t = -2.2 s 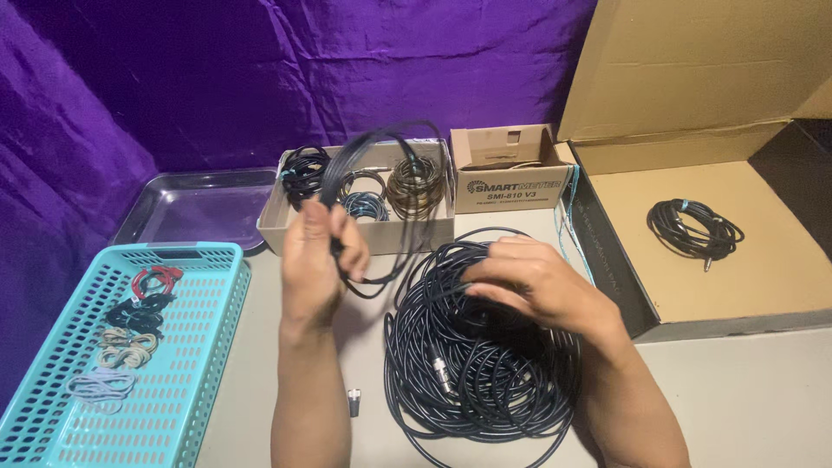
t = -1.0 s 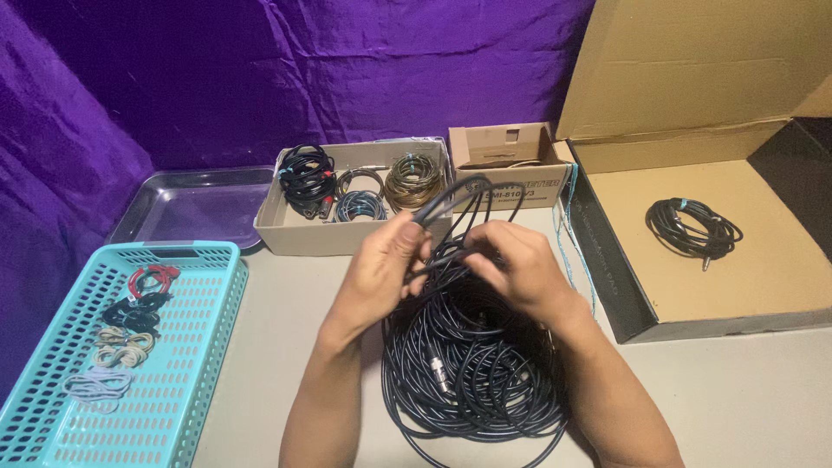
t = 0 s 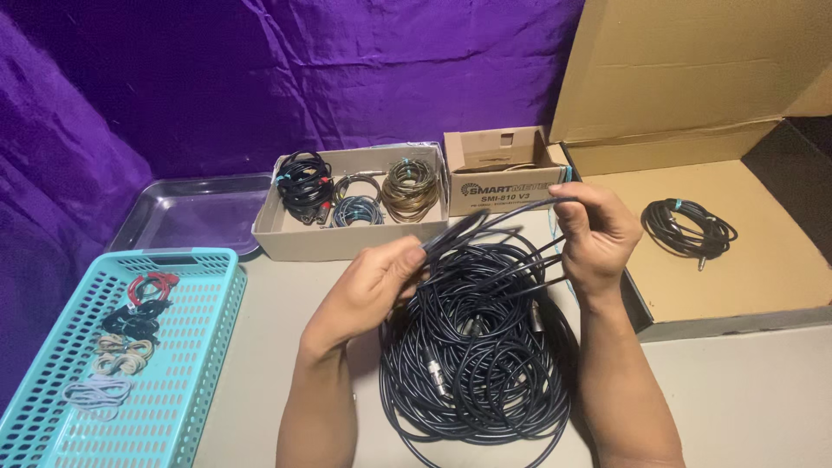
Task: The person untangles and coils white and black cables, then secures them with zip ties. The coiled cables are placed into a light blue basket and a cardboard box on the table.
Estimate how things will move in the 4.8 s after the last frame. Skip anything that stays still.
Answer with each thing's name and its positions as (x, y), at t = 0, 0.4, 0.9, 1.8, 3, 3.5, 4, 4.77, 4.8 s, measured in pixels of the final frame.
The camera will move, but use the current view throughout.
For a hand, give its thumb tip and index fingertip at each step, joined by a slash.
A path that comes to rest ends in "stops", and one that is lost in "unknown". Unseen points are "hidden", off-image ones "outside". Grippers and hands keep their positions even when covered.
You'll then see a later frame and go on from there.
large loop of black audio cable: (487, 254) (463, 258) (380, 217) (295, 178) (310, 188) (308, 185) (309, 186) (313, 192) (315, 192)
left hand: (420, 247)/(416, 280) (380, 244)/(390, 273) (229, 225)/(278, 252) (147, 245)/(209, 255) (212, 220)/(266, 235) (211, 222)/(266, 236) (212, 221)/(267, 234) (252, 209)/(291, 227) (256, 208)/(293, 227)
right hand: (559, 202)/(558, 190) (522, 202)/(521, 201) (493, 217)/(491, 216) (568, 167)/(566, 158) (506, 210)/(510, 219) (506, 271)/(521, 266) (539, 201)/(542, 203) (488, 296)/(476, 275) (488, 290)/(476, 275)

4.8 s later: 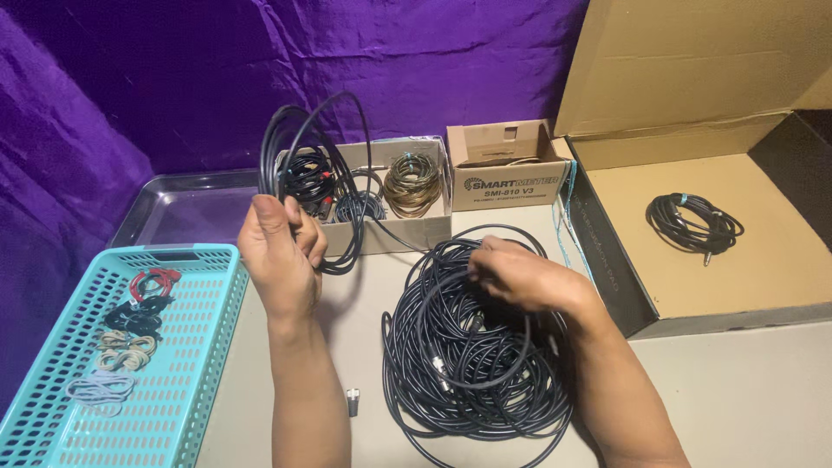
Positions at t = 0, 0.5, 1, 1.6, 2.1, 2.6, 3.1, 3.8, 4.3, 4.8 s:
large loop of black audio cable: (316, 185) (335, 186) (362, 203) (332, 185) (389, 209) (492, 229) (505, 251) (399, 232) (373, 212) (439, 183)
left hand: (257, 200)/(295, 219) (273, 199)/(310, 220) (249, 185)/(293, 218) (255, 189)/(297, 211) (325, 194)/(351, 220) (442, 241)/(468, 259) (434, 247)/(444, 284) (274, 217)/(311, 251) (246, 216)/(284, 241) (338, 188)/(358, 202)
right hand: (490, 285)/(478, 270) (531, 194)/(527, 191) (570, 181)/(572, 177) (512, 252)/(503, 249) (532, 260)/(497, 256) (601, 202)/(573, 191) (696, 178)/(680, 167) (511, 195)/(500, 206) (492, 202)/(458, 208) (526, 204)/(518, 184)

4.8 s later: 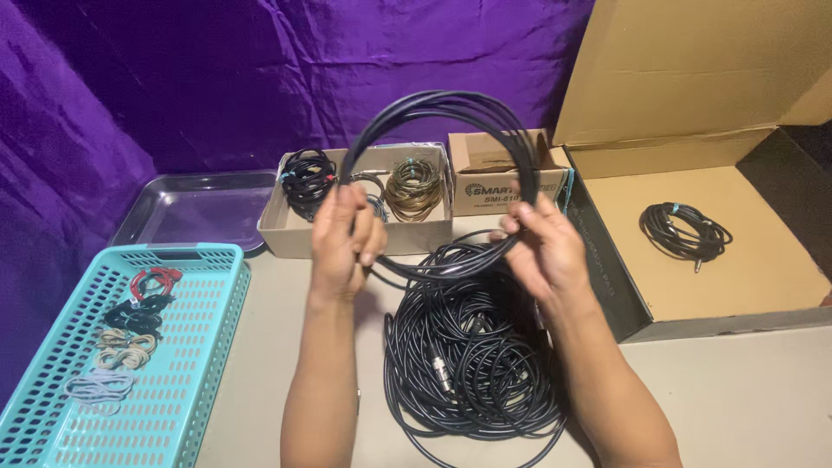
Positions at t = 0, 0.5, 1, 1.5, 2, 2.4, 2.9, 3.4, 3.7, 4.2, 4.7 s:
large loop of black audio cable: (439, 186) (564, 180) (695, 194) (693, 208) (675, 231) (673, 233) (665, 232) (672, 231) (680, 230) (676, 229) (682, 227)
small black cable coil with blue tie: (684, 233) (684, 233) (684, 233) (684, 233) (684, 233) (684, 233) (684, 233) (682, 219) (677, 220) (678, 219) (756, 182)
left hand: (341, 189)/(360, 204) (480, 183)/(484, 182) (622, 185)/(623, 188) (625, 201)/(619, 200) (615, 213)/(610, 208) (615, 210)/(612, 207) (596, 218)/(595, 217) (625, 232)/(622, 226) (626, 240)/(627, 237) (619, 244)/(631, 245) (632, 257)/(631, 241)
right hand: (524, 206)/(516, 187) (664, 187)/(662, 160) (797, 208)/(795, 190) (780, 221)/(782, 212) (742, 245)/(751, 234) (745, 245)/(738, 237) (734, 240)/(733, 232) (713, 232)/(709, 214) (684, 249)/(689, 227) (684, 245)/(694, 233) (751, 212)/(767, 199)

